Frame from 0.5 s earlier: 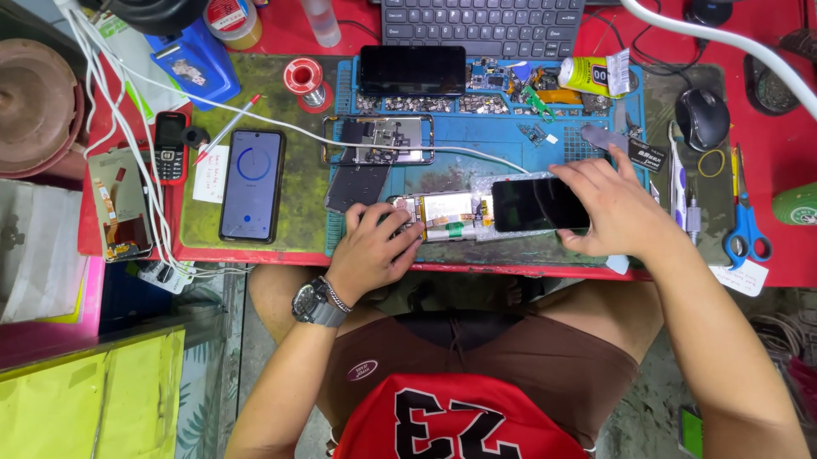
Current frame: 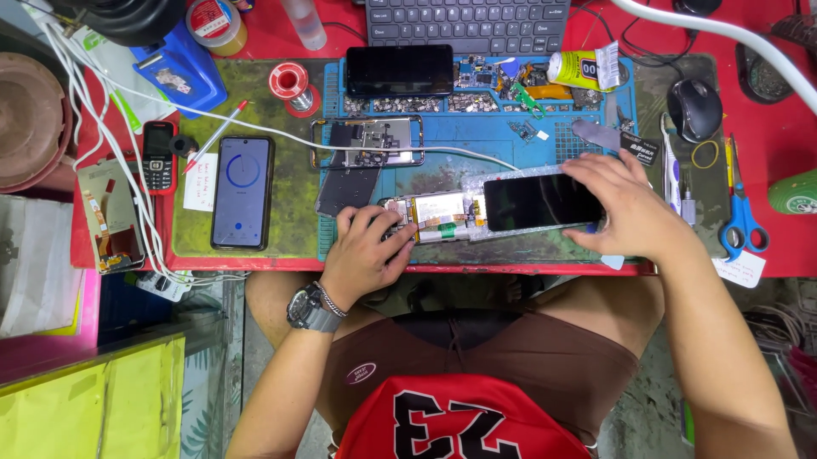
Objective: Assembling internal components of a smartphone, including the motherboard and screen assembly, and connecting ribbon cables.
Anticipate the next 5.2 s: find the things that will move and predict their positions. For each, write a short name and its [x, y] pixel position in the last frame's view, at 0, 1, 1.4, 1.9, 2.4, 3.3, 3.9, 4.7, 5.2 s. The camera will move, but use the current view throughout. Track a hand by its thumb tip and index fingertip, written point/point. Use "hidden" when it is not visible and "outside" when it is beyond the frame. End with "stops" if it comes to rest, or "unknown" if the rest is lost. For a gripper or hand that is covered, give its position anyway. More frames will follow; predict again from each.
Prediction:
right hand: [568, 238]/[562, 171] [559, 230]/[544, 158] [572, 233]/[553, 160] [562, 227]/[543, 170] [560, 232]/[534, 166] [578, 230]/[578, 169] [492, 326]/[486, 316] [567, 224]/[539, 173] [534, 308]/[521, 276]

